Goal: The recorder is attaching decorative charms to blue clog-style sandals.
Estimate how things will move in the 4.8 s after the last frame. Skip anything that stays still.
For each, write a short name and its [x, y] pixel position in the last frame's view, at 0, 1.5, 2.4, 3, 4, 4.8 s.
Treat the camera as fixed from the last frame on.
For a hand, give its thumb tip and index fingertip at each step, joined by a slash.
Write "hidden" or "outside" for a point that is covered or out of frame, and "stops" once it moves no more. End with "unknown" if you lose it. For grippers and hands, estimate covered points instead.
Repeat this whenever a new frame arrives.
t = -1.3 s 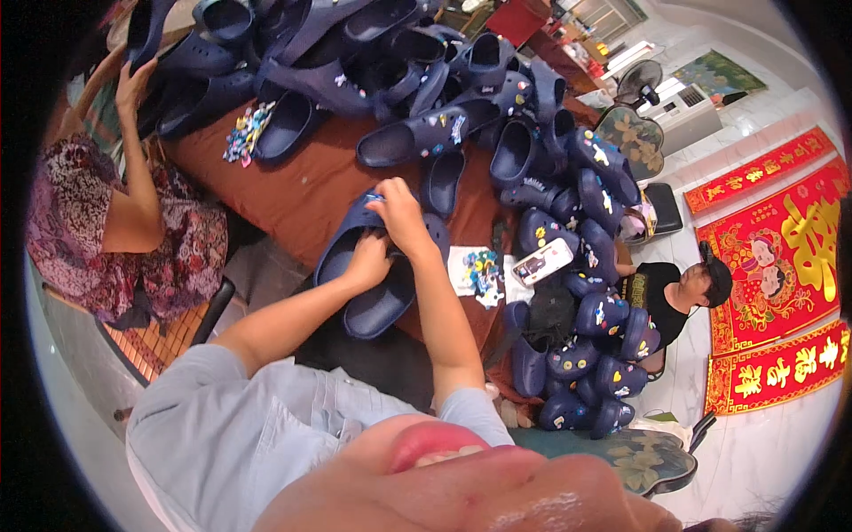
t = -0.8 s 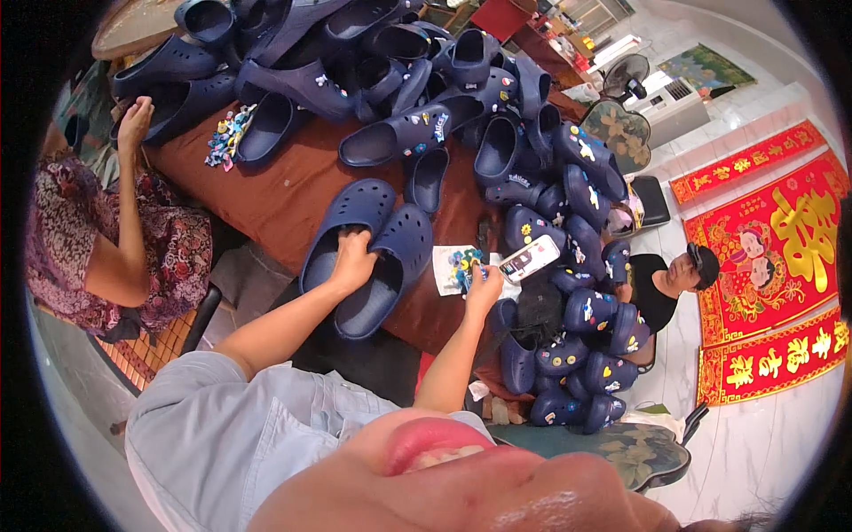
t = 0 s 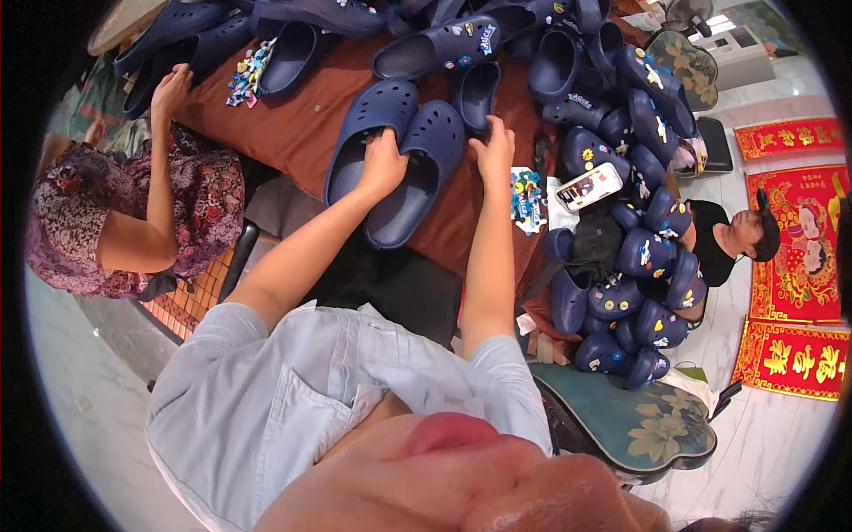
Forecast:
navy clog with many charms: [437, 47] outside [447, 82] stops
blue Alice lettering charm: hidden hidden hidden [538, 198] [454, 129] [450, 124]
left hand: [404, 155]/[394, 132] [402, 174]/[396, 150] [393, 157]/[385, 139] [396, 163]/[387, 143] [407, 166]/[398, 148] [400, 162]/[393, 145]
right hand: [474, 143]/[491, 121] [459, 11]/[470, 6] [547, 228]/[553, 223] [534, 203]/[543, 202] [453, 127]/[464, 128] [549, 233]/[553, 231]

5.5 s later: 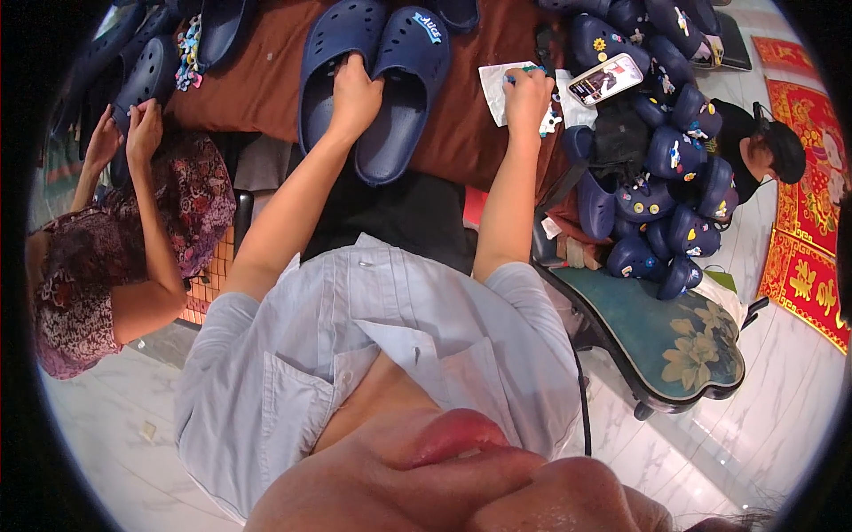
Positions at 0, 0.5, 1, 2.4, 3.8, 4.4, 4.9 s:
navy clog, left foot: [335, 66] [333, 65] [333, 63] [335, 58] [288, 37] [328, 29] [330, 40]
navy clog, right foot: [403, 93] [401, 92] [402, 84] [405, 83] [336, 78] [381, 63] [391, 67]
blue Alice lettering charm: [427, 27] [425, 26] [428, 21] [427, 21] hidden [414, 9] [419, 13]
left hand: [378, 79]/[363, 61] [379, 76]/[365, 60] [384, 65]/[366, 50] [384, 66]/[366, 50] [332, 34]/[309, 24] [363, 44]/[342, 32] [371, 49]/[353, 35]
right hand: [508, 87]/[512, 74] [519, 98]/[529, 95] [549, 105]/[558, 109] [553, 94]/[558, 96] [538, 150]/[542, 146] [532, 144]/[535, 139] [535, 145]/[537, 140]

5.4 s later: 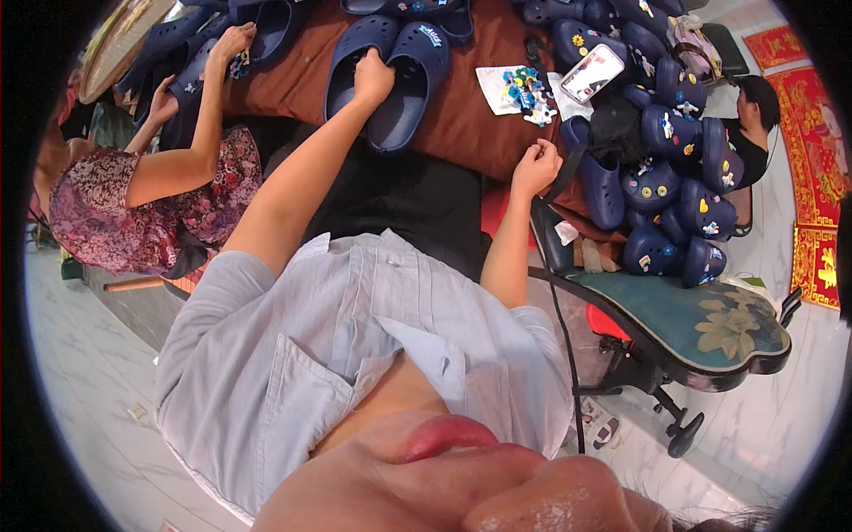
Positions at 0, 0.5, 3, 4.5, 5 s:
navy clog, right foot: [410, 84] [414, 91] [403, 102] [416, 86] [416, 83]
right hand: [538, 148]/[540, 143] [536, 145]/[538, 140] [565, 136]/[569, 132] [452, 71]/[450, 69] [453, 75]/[449, 66]

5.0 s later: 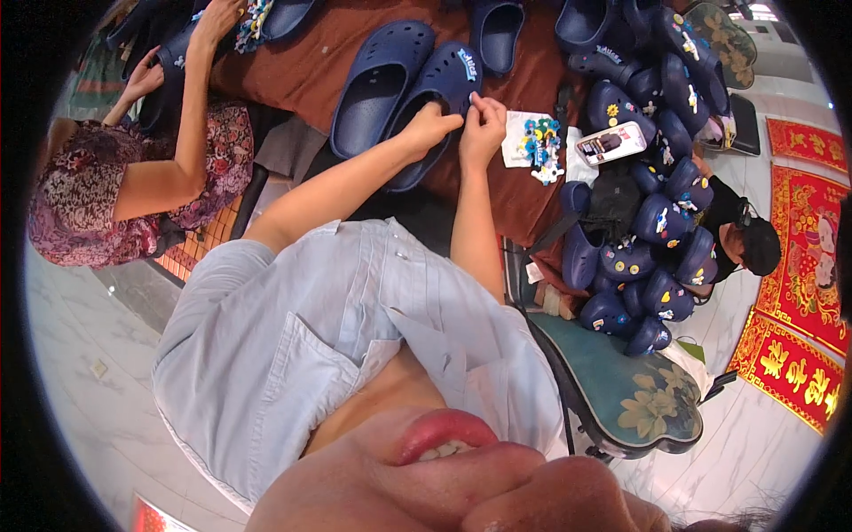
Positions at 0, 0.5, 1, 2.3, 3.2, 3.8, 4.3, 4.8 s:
navy clog, right foot: [435, 106] [436, 111] [437, 110] [453, 121] stops
blue Alice lettering charm: [467, 64] [465, 73] [468, 70] [488, 84] [486, 82] [487, 83] [490, 82] hidden
small pale round charm: [474, 97] [471, 104] hidden [488, 119] [486, 116] [488, 118] hidden hidden
small pale heart charm: hidden hidden hidden hidden hidden [549, 167] [486, 96] [472, 79]
left hand: [463, 125]/[452, 120] [459, 130]/[454, 129] [460, 128]/[453, 127] [480, 137]/[469, 133] [479, 134]/[462, 125] [477, 137]/[458, 131] [474, 120]/[475, 122] [480, 125]/[483, 119]
right hand: [476, 109]/[475, 99] [474, 128]/[470, 104] [468, 129]/[471, 103] [504, 168]/[506, 156] [555, 175]/[559, 167] [541, 169]/[549, 168] [485, 100]/[490, 99] [476, 85]/[479, 83]

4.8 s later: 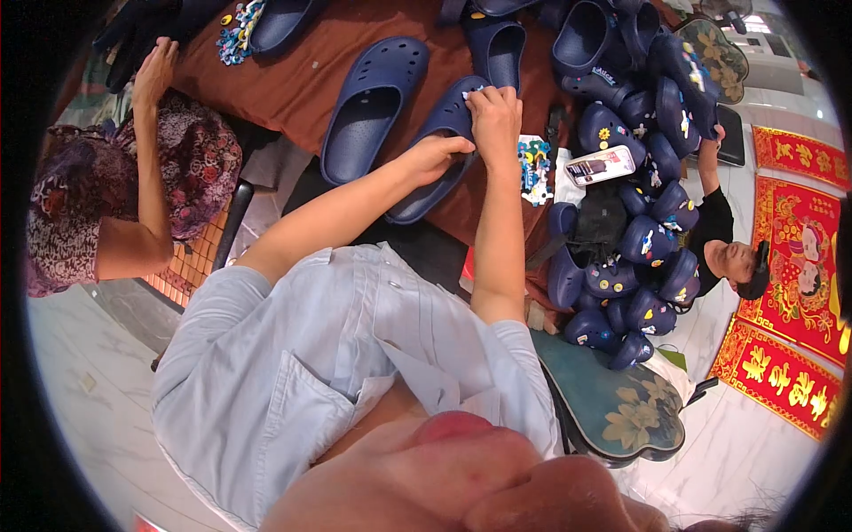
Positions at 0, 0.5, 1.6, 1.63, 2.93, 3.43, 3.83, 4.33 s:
right hand: [471, 103]/[473, 100] [458, 109]/[461, 107] [469, 101]/[473, 99] [470, 102]/[473, 99] [473, 109]/[467, 99] [472, 110]/[467, 96] [479, 118]/[474, 104] [540, 190]/[539, 183]

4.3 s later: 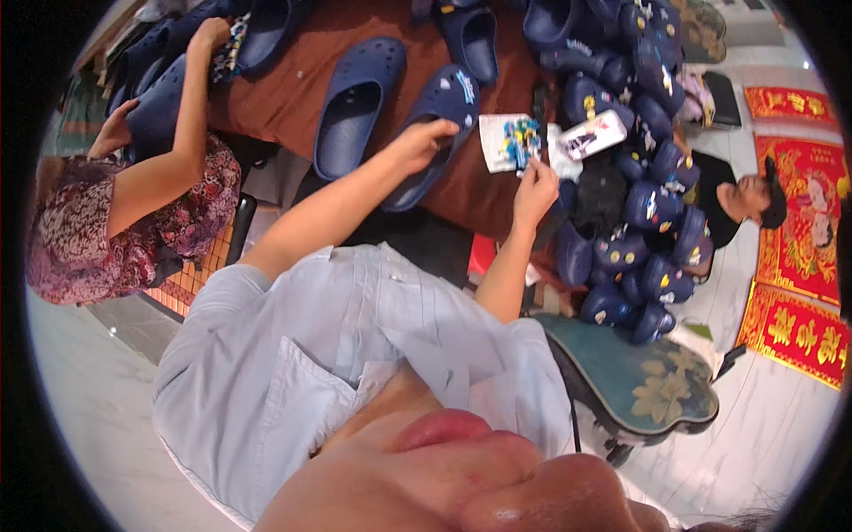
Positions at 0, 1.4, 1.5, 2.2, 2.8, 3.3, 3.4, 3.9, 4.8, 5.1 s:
small teal charm: [535, 160] [457, 136] [456, 134] [450, 134] [454, 130] [451, 131] [455, 132] stops
left hand: [457, 130]/[459, 126] [451, 129]/[449, 140] [451, 129]/[448, 142] [449, 134]/[438, 150] [450, 135]/[438, 150] [451, 135]/[432, 144] [454, 135]/[435, 142] [461, 138]/[447, 140] [394, 148]/[402, 137] [366, 121]/[370, 107]
right hand: [534, 169]/[532, 162] [459, 139]/[465, 129] [458, 137]/[466, 129] [452, 132]/[464, 133] [459, 145]/[460, 132] [455, 149]/[455, 134] [459, 148]/[458, 133] [563, 400]/[578, 397] [563, 396]/[572, 400] [563, 407]/[570, 413]

